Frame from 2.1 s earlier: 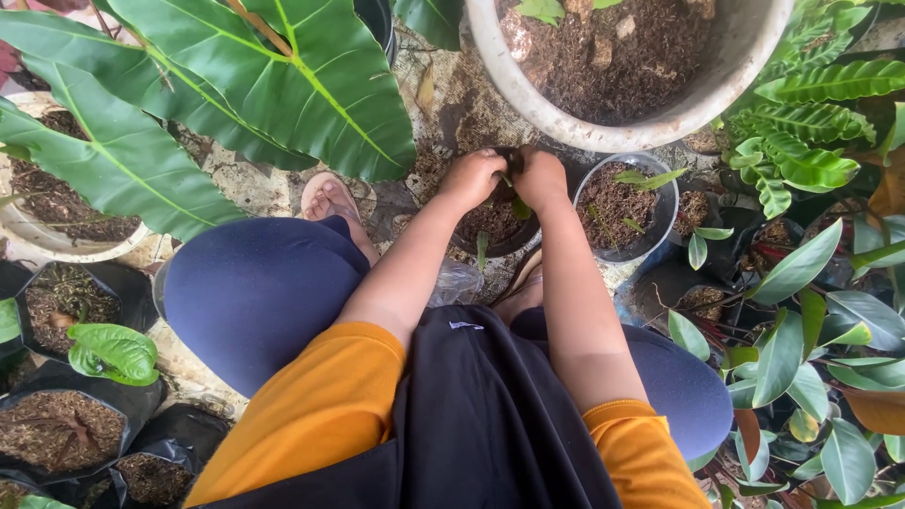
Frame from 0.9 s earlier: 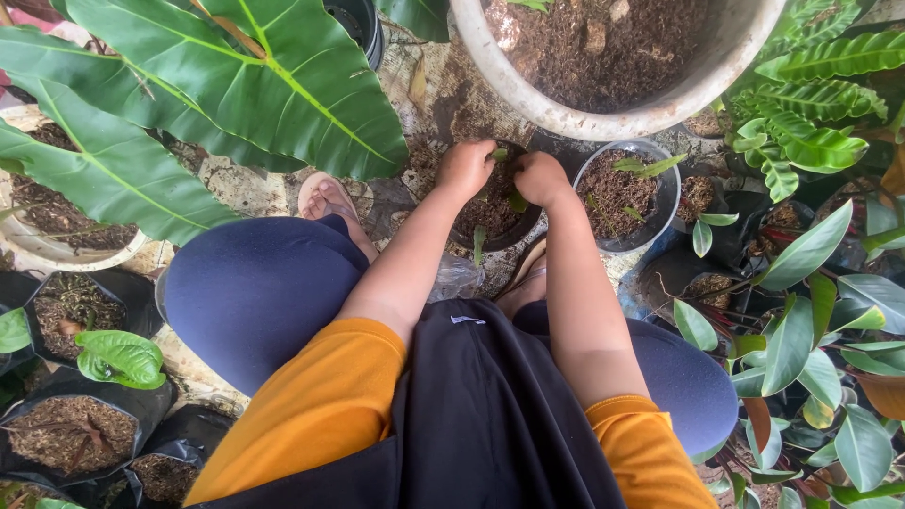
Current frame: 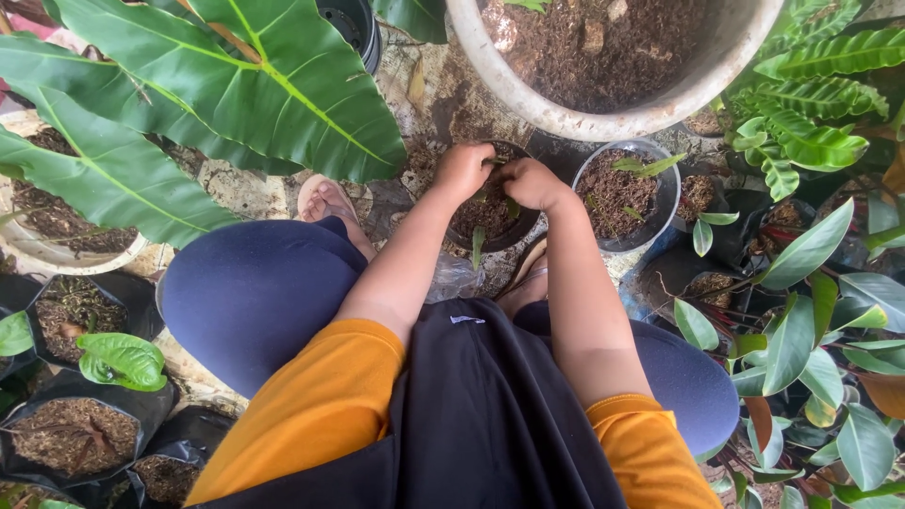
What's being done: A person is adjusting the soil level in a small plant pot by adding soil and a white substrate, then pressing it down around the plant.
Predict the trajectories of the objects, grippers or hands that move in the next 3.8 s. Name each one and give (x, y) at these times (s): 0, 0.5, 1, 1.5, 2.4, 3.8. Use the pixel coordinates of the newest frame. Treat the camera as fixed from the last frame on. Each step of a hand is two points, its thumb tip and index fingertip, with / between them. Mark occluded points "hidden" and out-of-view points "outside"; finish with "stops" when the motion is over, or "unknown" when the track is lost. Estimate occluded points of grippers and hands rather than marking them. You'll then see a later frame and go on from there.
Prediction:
small green leaf cutting: (496, 161) (499, 160) (500, 162) (501, 164) (471, 192) (471, 192)
left hand: (490, 166)/(495, 162) (487, 167)/(493, 163) (484, 181)/(494, 156) (483, 178)/(490, 166) (481, 184)/(483, 187) (477, 173)/(479, 173)
right hand: (502, 186)/(493, 186) (508, 176)/(509, 161) (505, 182)/(513, 166) (508, 172)/(510, 172) (518, 182)/(510, 180) (522, 191)/(525, 181)

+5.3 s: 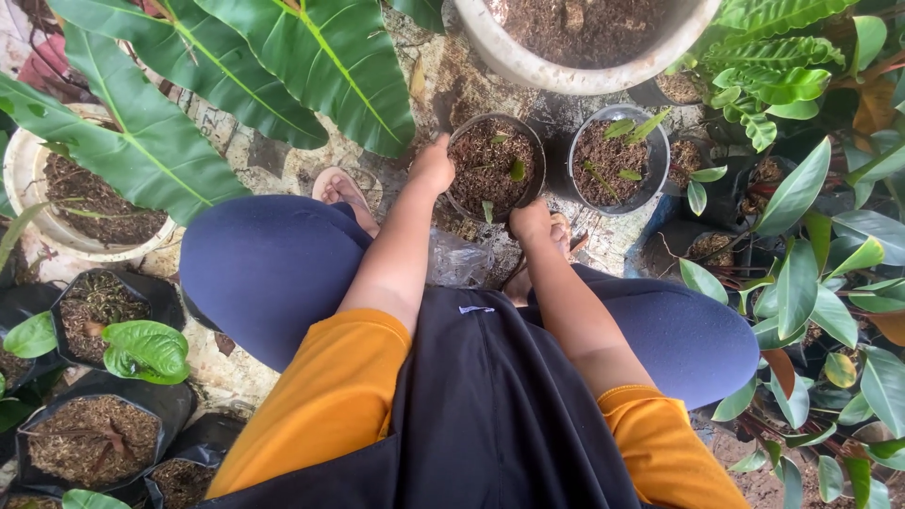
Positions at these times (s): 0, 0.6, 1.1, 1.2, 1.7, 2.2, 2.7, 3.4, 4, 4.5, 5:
broad green leaf cutting: hidden hidden hidden hidden hidden hidden hidden outside outside outside (583, 11)
left hand: (452, 162)/(447, 142) (446, 172)/(430, 152) (464, 197)/(441, 189) (473, 204)/(453, 194) (453, 168)/(438, 161) (452, 179)/(434, 168) (448, 169)/(433, 169) (511, 76)/(512, 42) (528, 57)/(529, 34) (539, 61)/(541, 44) (538, 59)/(547, 34)
right hand: (518, 212)/(527, 210) (531, 189)/(538, 181) (534, 158)/(540, 138) (531, 159)/(542, 134) (504, 201)/(513, 198) (515, 195)/(524, 192) (529, 200)/(531, 200) (586, 57)/(585, 46) (553, 28)/(557, 14) (563, 21)/(565, 14) (627, 33)/(614, 2)

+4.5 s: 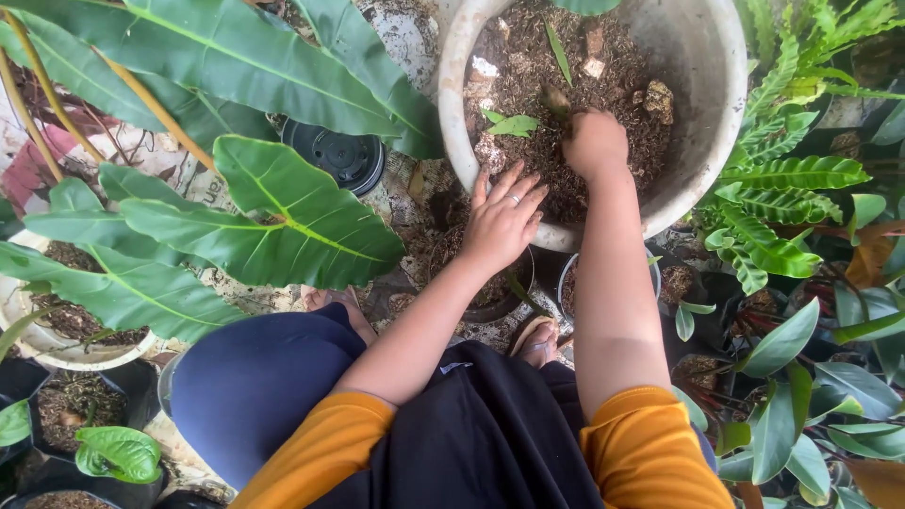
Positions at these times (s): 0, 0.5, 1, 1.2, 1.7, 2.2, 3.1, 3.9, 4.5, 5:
broad green leaf cutting: (561, 110) (587, 204) (526, 333) (505, 300) (517, 211) (571, 177) (585, 196) (588, 200) (589, 201) (582, 198)
handful of brown potting soil: hidden hidden hidden hidden hidden hidden hidden hidden (600, 160) (622, 159)
left hand: (542, 212)/(545, 192) (539, 219)/(551, 199) (524, 313)/(514, 317) (506, 297)/(515, 284) (516, 210)/(519, 201) (565, 184)/(568, 173) (575, 207)/(578, 191) (576, 209)/(580, 195) (576, 209)/(581, 194) (571, 204)/(574, 191)
right hand: (571, 145)/(575, 135) (631, 218)/(620, 188) (545, 306)/(542, 291) (587, 265)/(579, 258) (580, 214)/(582, 205) (600, 173)/(616, 157) (593, 176)/(629, 159) (592, 181)/(611, 157) (580, 175)/(586, 157) (626, 136)/(626, 128)

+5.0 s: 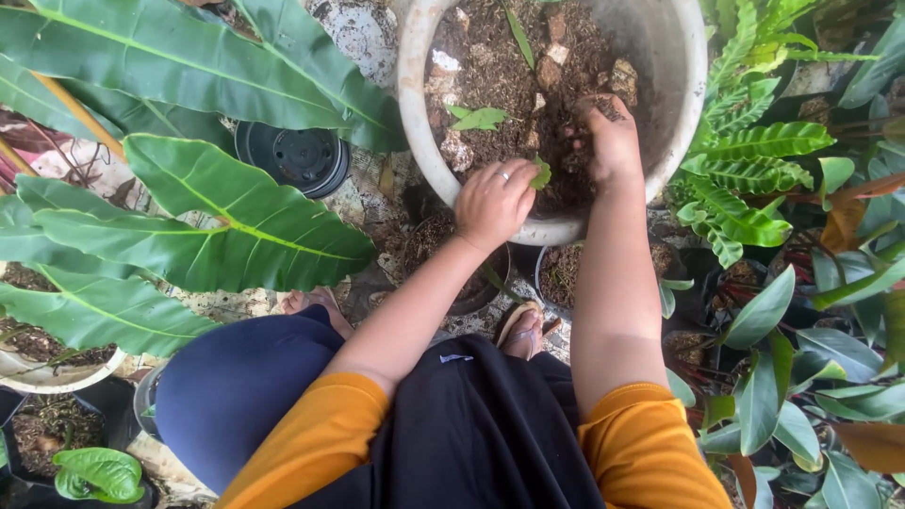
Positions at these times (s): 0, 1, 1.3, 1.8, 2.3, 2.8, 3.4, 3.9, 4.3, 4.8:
broad green leaf cutting: (540, 174) (443, 270) (422, 311) (433, 298) (440, 308) stops
handful of brown potting soil: (584, 134) (503, 281) (492, 292) (484, 299) hidden hidden hidden hidden hidden hidden
left hand: (534, 183)/(536, 168) (447, 282)/(451, 263) (415, 320)/(423, 315) (430, 305)/(439, 297) (434, 315)/(442, 307) stops
right hand: (586, 110)/(586, 101) (514, 256)/(504, 254) (503, 272)/(508, 274) (494, 280)/(496, 277) (465, 285)/(475, 278) (461, 290)/(465, 288) (446, 305)/(452, 288) (454, 294)/(452, 286) (450, 295)/(446, 288) (453, 305)/(455, 298)

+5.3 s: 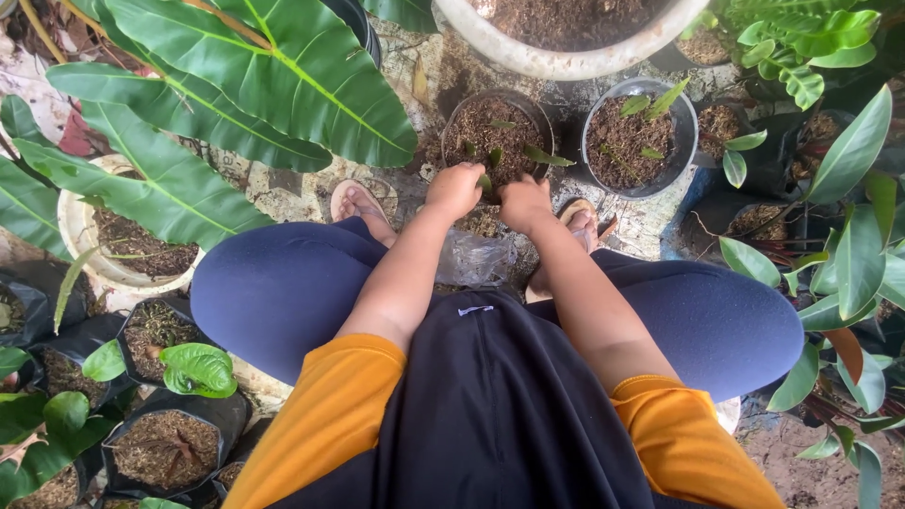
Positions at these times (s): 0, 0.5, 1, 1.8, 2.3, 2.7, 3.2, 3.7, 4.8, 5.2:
left hand: (479, 189)/(484, 179) (482, 188)/(483, 178) (481, 189)/(483, 179) (471, 176)/(476, 169) (482, 198)/(469, 196) (477, 201)/(476, 198) (479, 188)/(481, 180) (476, 189)/(480, 185) (479, 192)/(481, 181) (477, 202)/(470, 198)
right hand: (503, 211)/(501, 208) (495, 213)/(491, 210) (495, 201)/(503, 190) (489, 195)/(496, 192) (489, 194)/(495, 191) (486, 196)/(491, 187) (508, 187)/(513, 182) (497, 200)/(502, 193) (496, 210)/(493, 205) (499, 213)/(481, 205)

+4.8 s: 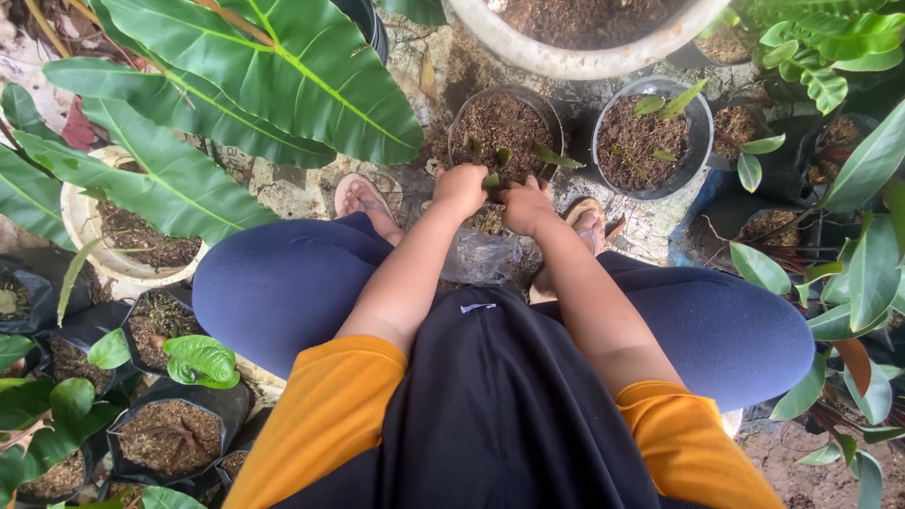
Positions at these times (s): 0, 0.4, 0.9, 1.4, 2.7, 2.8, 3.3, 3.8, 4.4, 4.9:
left hand: (485, 192)/(487, 180) (483, 202)/(476, 198) (470, 205)/(470, 206) (461, 201)/(477, 193) (470, 192)/(480, 192) (469, 184)/(479, 186) (460, 191)/(461, 185) (463, 194)/(459, 176) (460, 202)/(457, 191) (469, 203)/(456, 202)
right hand: (502, 210)/(499, 205) (505, 214)/(486, 205) (506, 215)/(486, 204) (506, 212)/(498, 201) (508, 206)/(510, 199) (507, 213)/(512, 211) (514, 212)/(512, 205) (514, 213)/(501, 197) (513, 209)/(512, 204) (518, 210)/(517, 197)

